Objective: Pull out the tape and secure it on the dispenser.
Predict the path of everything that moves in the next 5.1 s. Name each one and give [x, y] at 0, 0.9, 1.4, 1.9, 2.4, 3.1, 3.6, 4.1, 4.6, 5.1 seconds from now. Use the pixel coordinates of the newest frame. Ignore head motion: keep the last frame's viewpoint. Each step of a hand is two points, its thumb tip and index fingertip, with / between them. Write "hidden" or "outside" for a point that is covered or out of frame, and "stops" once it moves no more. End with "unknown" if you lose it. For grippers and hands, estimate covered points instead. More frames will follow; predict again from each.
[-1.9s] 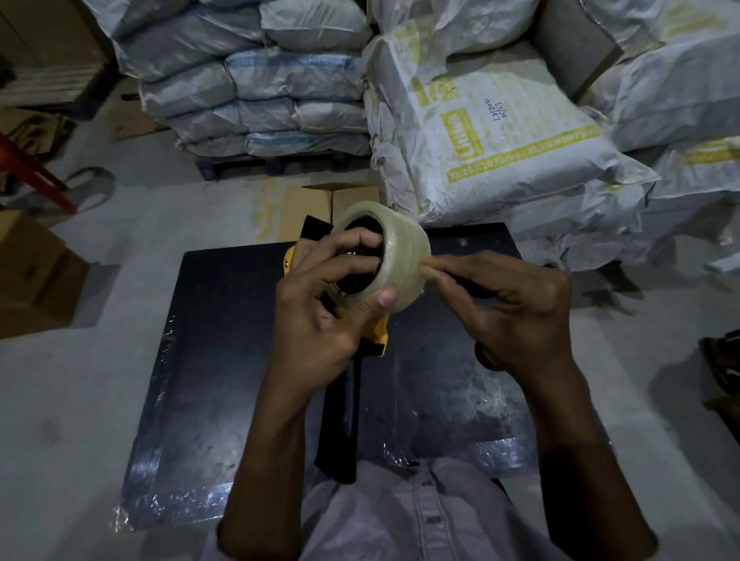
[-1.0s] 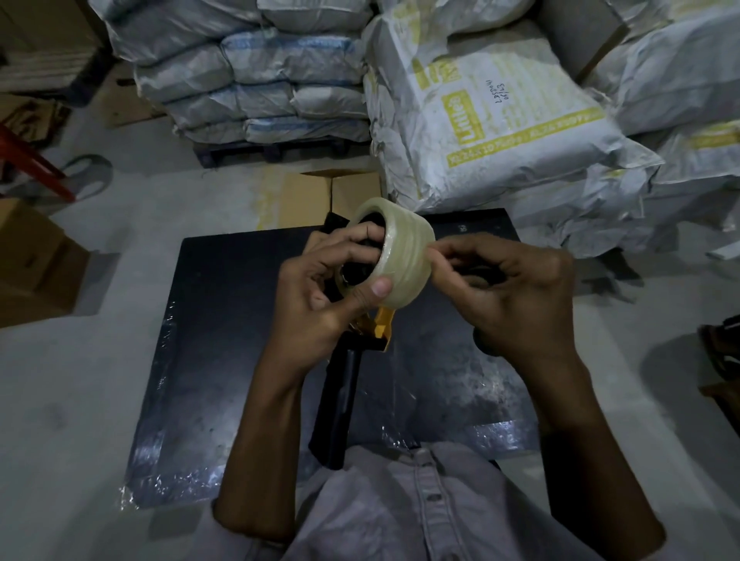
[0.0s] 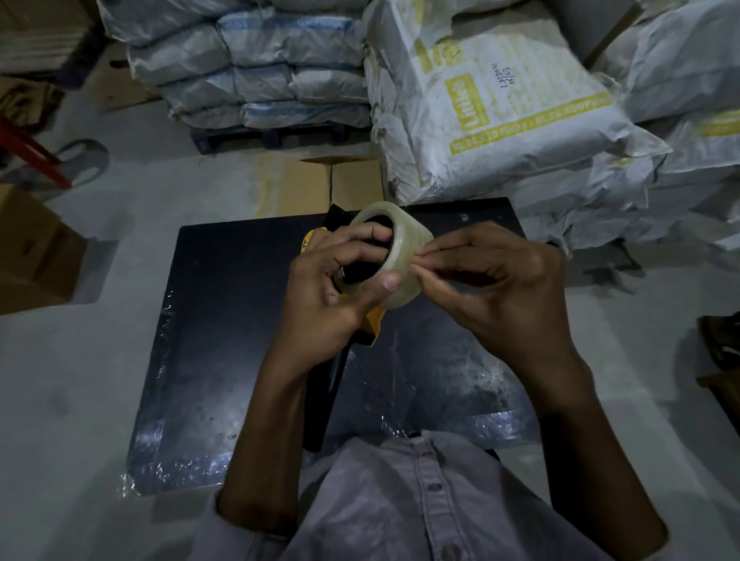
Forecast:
clear packing tape roll: [384, 252] [387, 260] [388, 259] [383, 257] [377, 259] [376, 250] [388, 241] [389, 236] [384, 244] [389, 254]
yellow and black tape dispenser: [364, 324] [362, 334] [310, 246] [302, 251] [289, 272] [360, 324] [371, 314] [373, 309] [395, 310] [388, 322]
left hand: [392, 270]/[389, 259] [402, 274]/[394, 262] [408, 273]/[399, 264] [407, 278]/[397, 260] [403, 288]/[389, 272] [375, 266]/[369, 254] [370, 270]/[365, 250] [379, 281]/[371, 255] [377, 221]/[356, 186] [385, 208]/[386, 193]
right hand: [422, 258]/[426, 253] [418, 262]/[423, 253] [428, 260]/[430, 251] [421, 261]/[426, 246] [421, 265]/[423, 255] [402, 263]/[420, 212] [402, 256]/[399, 266] [400, 255]/[398, 248] [406, 278]/[403, 254] [410, 281]/[404, 264]

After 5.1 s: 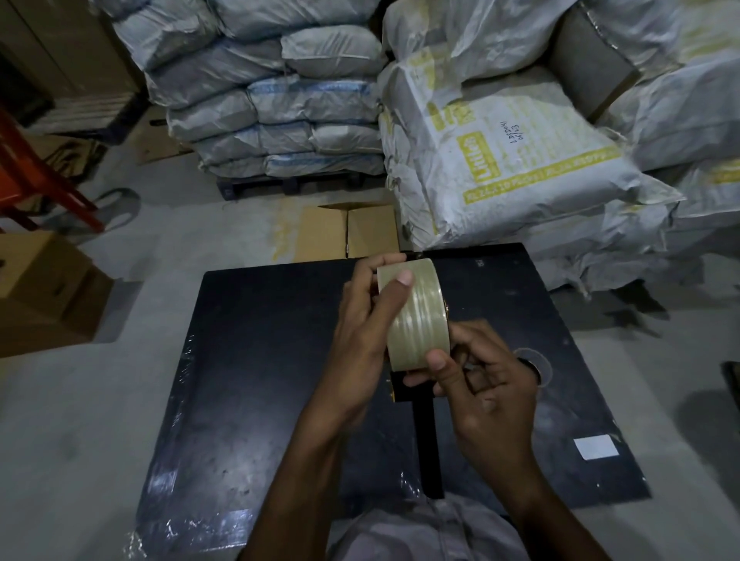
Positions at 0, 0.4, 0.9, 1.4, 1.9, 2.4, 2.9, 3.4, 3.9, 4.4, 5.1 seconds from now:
clear packing tape roll: [414, 313] [416, 316] [405, 315] [400, 316] [403, 320] [421, 373] [408, 410] [377, 444] [381, 455] [386, 450] [387, 448]
yellow and black tape dispenser: [414, 383] [417, 388] [412, 387] [404, 388] [405, 392] [431, 418] [420, 429] [413, 434] [408, 433] [412, 425] [414, 425]
left hand: [411, 272]/[410, 254] [409, 303]/[398, 248] [386, 314]/[402, 263] [384, 329]/[404, 268] [388, 326]/[405, 260] [415, 349]/[420, 329] [395, 390]/[395, 388] [346, 425]/[350, 424] [347, 451]/[357, 440] [348, 465]/[361, 439] [359, 461]/[358, 445]
right hand: [436, 341]/[429, 323] [437, 335]/[429, 320] [421, 343]/[421, 325] [416, 347]/[419, 332] [417, 343]/[415, 335] [428, 358]/[426, 361] [408, 400]/[413, 400] [425, 479]/[434, 458] [441, 467]/[446, 440] [445, 454]/[451, 434] [445, 470]/[452, 437]

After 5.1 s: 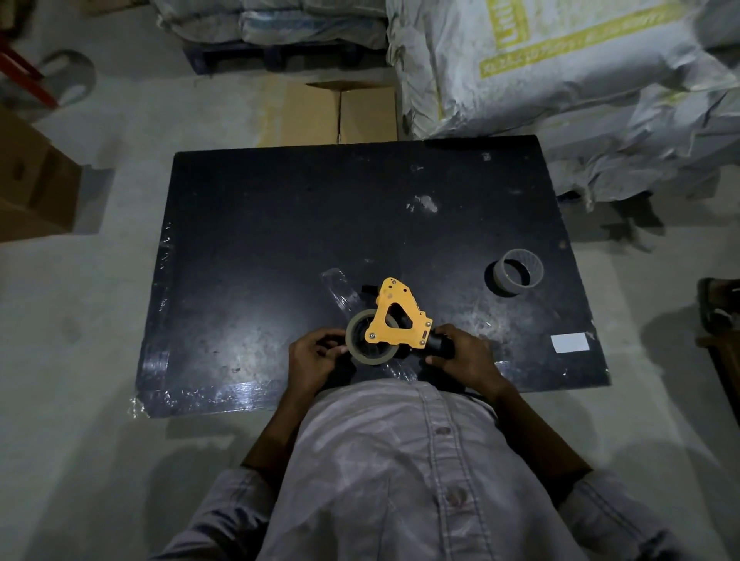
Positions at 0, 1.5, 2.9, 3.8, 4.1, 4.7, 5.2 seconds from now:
clear packing tape roll: [372, 337] [372, 318] [375, 318] [390, 294] [387, 311] [387, 326] [385, 325]
yellow and black tape dispenser: [400, 318] [405, 294] [403, 295] [422, 301] [401, 349] [395, 365] [393, 363]
left hand: [345, 347]/[345, 333] [349, 331]/[348, 318] [347, 323]/[350, 317] [360, 286]/[360, 277] [379, 279]/[381, 273] [369, 298]/[370, 299] [366, 367]/[357, 390]
right hand: [426, 357]/[435, 330] [379, 346]/[368, 291] [382, 347]/[373, 288] [435, 331]/[448, 315] [433, 355]/[444, 356] [441, 329]/[435, 331] [374, 304]/[380, 288]

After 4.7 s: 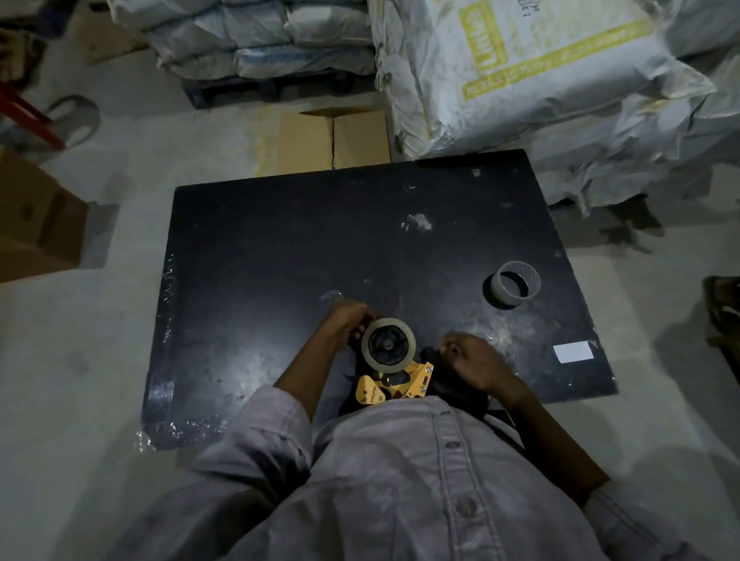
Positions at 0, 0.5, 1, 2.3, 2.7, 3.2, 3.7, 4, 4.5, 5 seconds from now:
clear packing tape roll: [388, 345] [386, 345] [395, 340] [422, 296] stops
yellow and black tape dispenser: [399, 384] [396, 382] [398, 381] [394, 322] [394, 321] [393, 319] [393, 319] [393, 320] [393, 318] [403, 324]
left hand: [369, 318]/[370, 318] [369, 388]/[362, 412] [370, 375]/[359, 399] [382, 326]/[387, 316] [377, 320]/[375, 319] [363, 310]/[364, 308] [366, 312]/[368, 308] [368, 314]/[373, 310] [371, 321]/[376, 317] [404, 310]/[396, 288]
right hand: [442, 345]/[437, 347] [374, 324]/[379, 308] [398, 313]/[411, 314] [397, 353]/[427, 336] [401, 344]/[427, 337] [443, 290]/[448, 305] [428, 284]/[449, 275] [439, 298]/[444, 284] [413, 315]/[419, 298] [433, 320]/[425, 304]

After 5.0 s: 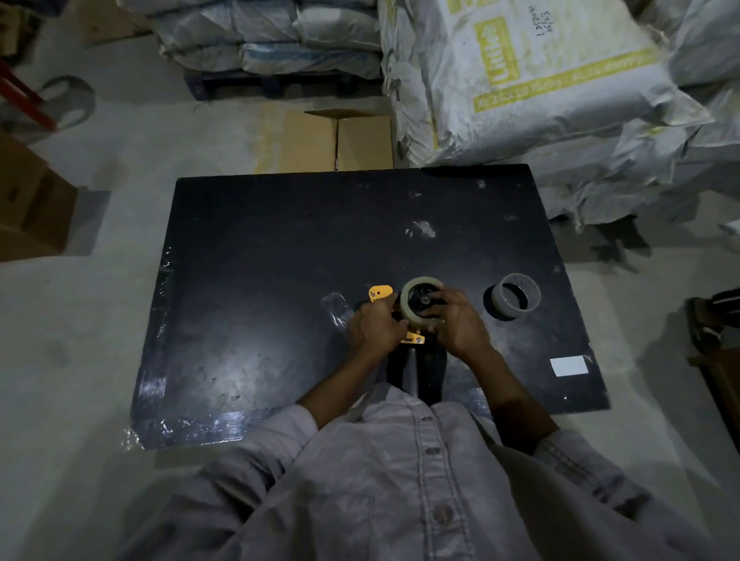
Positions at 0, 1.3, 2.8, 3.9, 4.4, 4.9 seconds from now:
left hand: [406, 316]/[399, 293] [398, 309]/[398, 313] [396, 316]/[397, 319] [396, 311]/[398, 318] [407, 309]/[400, 313] [408, 306]/[403, 314]

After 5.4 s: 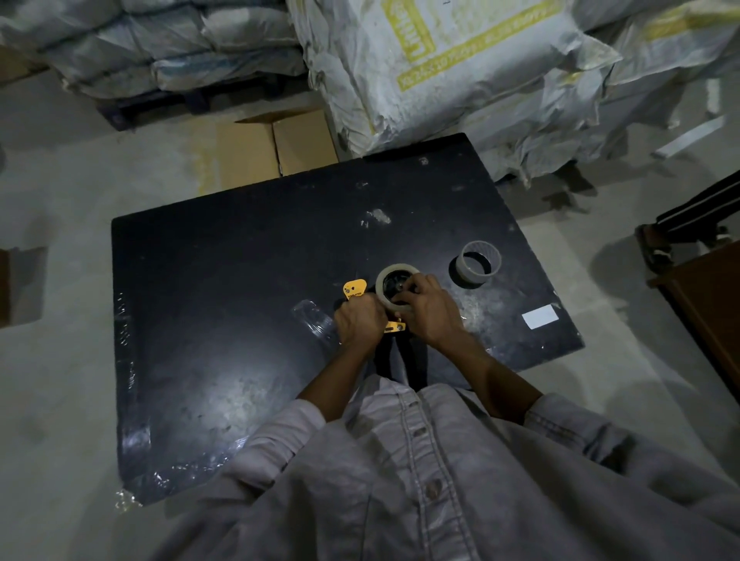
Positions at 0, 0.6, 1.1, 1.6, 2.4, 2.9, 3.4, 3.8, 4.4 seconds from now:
yellow and black tape dispenser: [390, 323] [388, 321] [374, 317] [384, 319] [389, 321] [388, 326] [389, 329] [383, 327] [382, 329]
left hand: [372, 299]/[372, 306] [371, 300]/[374, 302] [342, 311]/[346, 309] [383, 302]/[375, 290] [382, 299]/[378, 297] [379, 305]/[371, 305] [378, 312]/[372, 316] [372, 320]/[369, 315] [368, 322]/[366, 320]
right hand: [403, 315]/[400, 297] [411, 317]/[407, 298] [384, 311]/[380, 268] [396, 315]/[394, 263] [403, 313]/[395, 262] [403, 320]/[394, 267] [415, 321]/[387, 271] [405, 348]/[417, 270] [393, 357]/[417, 298]

